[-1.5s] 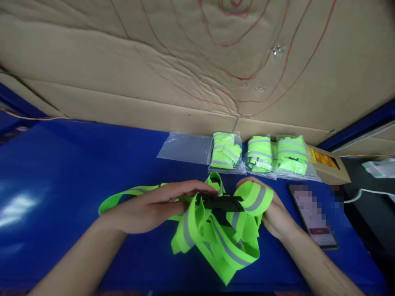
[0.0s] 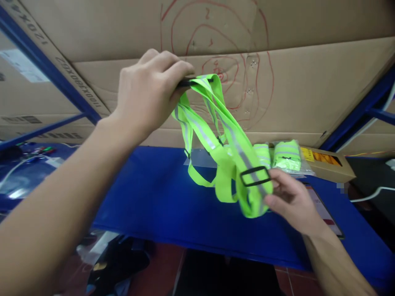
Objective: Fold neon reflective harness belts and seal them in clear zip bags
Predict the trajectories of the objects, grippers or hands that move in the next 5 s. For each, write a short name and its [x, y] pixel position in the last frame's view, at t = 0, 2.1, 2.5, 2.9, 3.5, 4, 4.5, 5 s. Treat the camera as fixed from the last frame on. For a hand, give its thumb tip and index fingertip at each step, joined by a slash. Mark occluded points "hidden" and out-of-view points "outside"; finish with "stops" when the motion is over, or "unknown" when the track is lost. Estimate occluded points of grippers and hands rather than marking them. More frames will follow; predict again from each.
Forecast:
neon reflective harness belt: [223, 148] [176, 149] [193, 158] [197, 167] [203, 173] [211, 178] [209, 183] [215, 183]
left hand: [188, 84]/[192, 73] [123, 109]/[157, 107] [160, 142]/[165, 142] unknown
right hand: [257, 199]/[253, 181] [218, 166]/[214, 156] [227, 151]/[226, 151] [221, 157]/[222, 159] [227, 188]/[220, 183] [232, 180]/[230, 181] [241, 183]/[235, 171] [242, 189]/[233, 177]

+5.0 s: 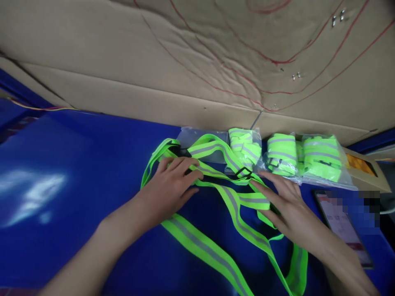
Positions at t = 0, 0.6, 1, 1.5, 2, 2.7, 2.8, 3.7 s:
neon reflective harness belt: [222, 193] [213, 194] [205, 199] [206, 199] [216, 190] [211, 194] [211, 197] [198, 207]
left hand: [194, 186]/[201, 180] [182, 178]/[194, 178] [167, 172]/[178, 178] [180, 176]/[183, 176] [172, 165]/[181, 159] [174, 166]/[176, 154] [172, 170]/[178, 159] [116, 169]/[152, 170]
right hand: [262, 204]/[251, 185] [242, 266]/[232, 228] [256, 226]/[250, 215] [236, 286]/[232, 219] [285, 207]/[273, 200] [252, 229]/[251, 220] [246, 228]/[243, 220] [257, 235]/[255, 209]

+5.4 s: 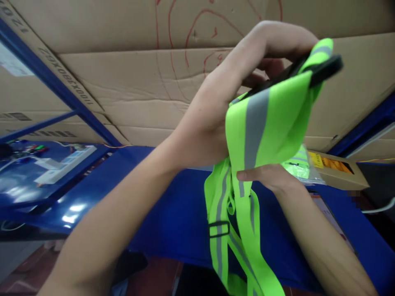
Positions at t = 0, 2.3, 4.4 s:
neon reflective harness belt: [247, 169] [115, 181] [181, 176]
left hand: [301, 79]/[319, 53] [64, 82]/[70, 81] [127, 215]/[117, 207]

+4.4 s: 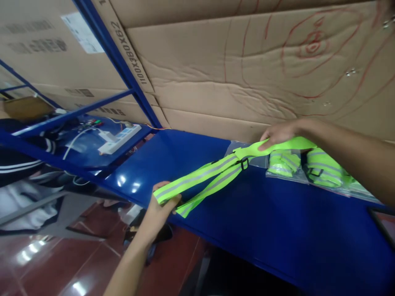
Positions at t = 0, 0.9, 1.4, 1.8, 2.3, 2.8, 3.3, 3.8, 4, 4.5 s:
neon reflective harness belt: [228, 166] [222, 173] [226, 182] [227, 185] [219, 183] [216, 188] [215, 189] stops
left hand: [182, 195]/[170, 185] [185, 214]/[177, 213] [186, 240]/[188, 238] [186, 247]/[194, 249] [200, 260]/[197, 256] [208, 269]/[211, 242] [207, 271]/[199, 234] [203, 271]/[201, 249] [203, 268]/[198, 247] [204, 272]/[209, 255]

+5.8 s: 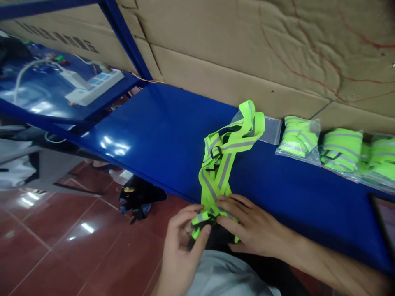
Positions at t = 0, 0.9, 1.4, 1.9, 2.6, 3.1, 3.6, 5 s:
neon reflective harness belt: [221, 169] [228, 163] [238, 177] [249, 171] [243, 185] [245, 190] [256, 190] [265, 171]
left hand: [205, 225]/[196, 216] [208, 200]/[203, 193] [226, 213]/[219, 215] [256, 196]/[273, 179] [258, 152]/[267, 151] [270, 148]/[265, 150] [264, 228]/[275, 206] [272, 187]/[287, 186]
right hand: [226, 243]/[217, 221] [226, 197]/[224, 183] [245, 229]/[236, 221] [249, 236]/[242, 226] [251, 240]/[246, 227] [262, 246]/[253, 235] [288, 259]/[275, 247] [259, 241]/[259, 197]

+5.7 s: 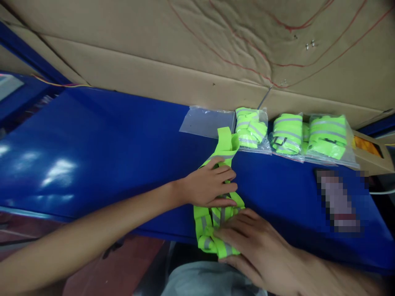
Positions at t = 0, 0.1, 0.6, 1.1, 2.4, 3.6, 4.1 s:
neon reflective harness belt: [219, 197] [217, 194] [214, 189] [214, 189] [215, 218] [226, 212] [231, 220]
left hand: [234, 204]/[229, 190] [234, 202]/[229, 191] [230, 186]/[230, 185] [230, 183]/[227, 183] [225, 184]/[225, 179] [199, 277]/[205, 254] [231, 246]/[254, 229]
right hand: [222, 255]/[213, 238] [219, 249]/[215, 237] [212, 237]/[209, 213] [209, 245]/[209, 202] [218, 267]/[214, 256] outside/[215, 255] [224, 277]/[217, 275]

